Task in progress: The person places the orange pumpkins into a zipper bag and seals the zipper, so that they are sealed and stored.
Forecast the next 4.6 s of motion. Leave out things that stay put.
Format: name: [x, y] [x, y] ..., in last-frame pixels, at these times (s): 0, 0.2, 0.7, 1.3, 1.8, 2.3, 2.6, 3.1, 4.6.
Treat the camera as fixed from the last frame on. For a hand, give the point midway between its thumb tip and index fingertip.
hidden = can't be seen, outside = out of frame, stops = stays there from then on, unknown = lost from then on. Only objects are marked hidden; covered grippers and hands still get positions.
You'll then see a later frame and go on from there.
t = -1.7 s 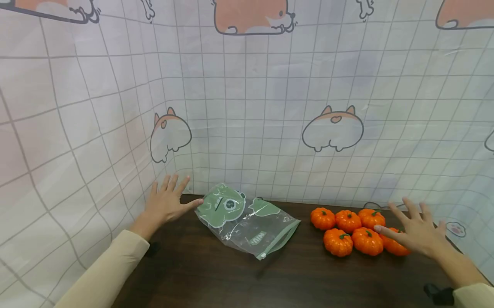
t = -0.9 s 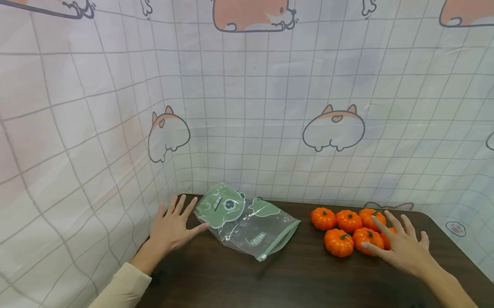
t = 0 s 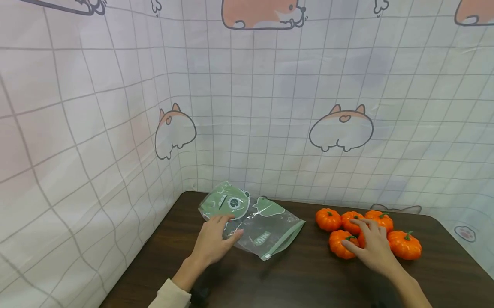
clear zipper bag with green cartoon print: [251, 221] [251, 221] [251, 221] [251, 220] [250, 221] [249, 220] [251, 220] [256, 220] [255, 211]
small orange pumpkin: [342, 245] [342, 245] [342, 245] [332, 243] stops
left hand: [239, 220] [246, 223] [266, 236] [267, 251] [266, 258] [260, 257] [258, 257] [256, 256] [258, 230]
right hand: [340, 227] [338, 226] [332, 230] [326, 235] stops

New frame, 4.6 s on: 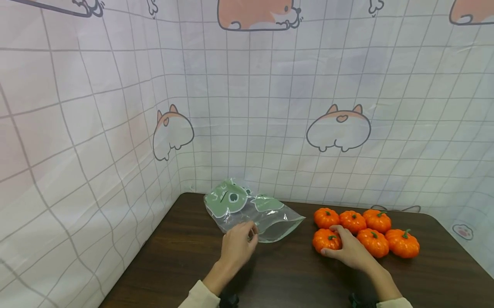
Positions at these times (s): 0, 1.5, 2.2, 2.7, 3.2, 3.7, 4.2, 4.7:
small orange pumpkin: [326, 242] [312, 240] [301, 241] [294, 244] [290, 240] [289, 242] [286, 242] [282, 241]
left hand: [255, 231] [258, 234] [261, 237] [264, 238] stops
right hand: [321, 236] [309, 232] [298, 236] [293, 237] [290, 235] [290, 240] stops

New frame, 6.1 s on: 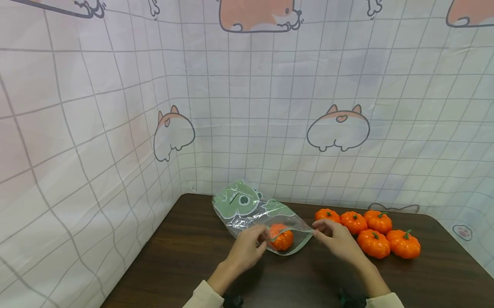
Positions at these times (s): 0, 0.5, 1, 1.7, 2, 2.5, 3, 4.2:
small orange pumpkin: [374, 244] [374, 244] [374, 244] [374, 244] [373, 244] [365, 245] [361, 246] [355, 241]
right hand: [310, 226] [334, 216] [358, 215] [368, 222] [368, 226] [360, 234] [357, 237] [350, 233]

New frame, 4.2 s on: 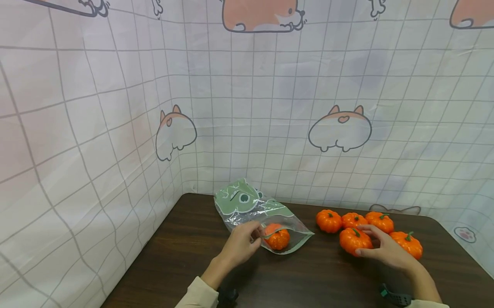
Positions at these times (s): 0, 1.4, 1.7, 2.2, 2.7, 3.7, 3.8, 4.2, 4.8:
small orange pumpkin: [356, 242] [326, 236] [317, 240] [304, 247] [298, 247] [293, 243] [293, 243] [291, 240] [291, 239]
right hand: [351, 233] [323, 228] [315, 233] [303, 240] [299, 240] [293, 239] [294, 239] [295, 239] [298, 241]

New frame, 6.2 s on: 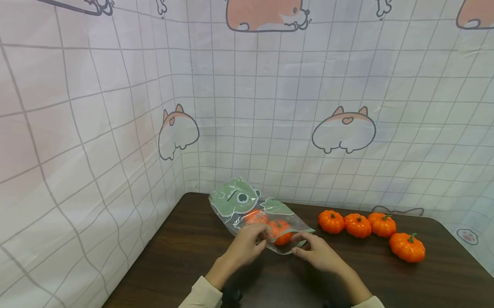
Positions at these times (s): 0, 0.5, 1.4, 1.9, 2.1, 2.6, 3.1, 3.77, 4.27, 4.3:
clear zipper bag with green cartoon print: [258, 215] [261, 215] [272, 219] stops
left hand: [266, 236] [265, 237] [255, 233] [256, 234] [256, 236] [253, 238] stops
right hand: [289, 241] [308, 228] [324, 222] [333, 219] [332, 216] [326, 213] [322, 216] [321, 221] stops

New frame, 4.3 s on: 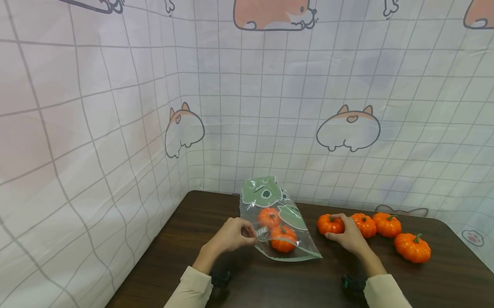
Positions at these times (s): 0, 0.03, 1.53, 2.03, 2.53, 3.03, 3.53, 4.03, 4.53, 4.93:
small orange pumpkin: [330, 226] [330, 226] [335, 235] [335, 235] [336, 234] [327, 227] [315, 229] [302, 236] [293, 246] [287, 254]
right hand: [324, 223] [324, 223] [327, 232] [328, 233] [329, 231] [322, 224] [311, 226] [300, 233] [291, 242] [285, 250]

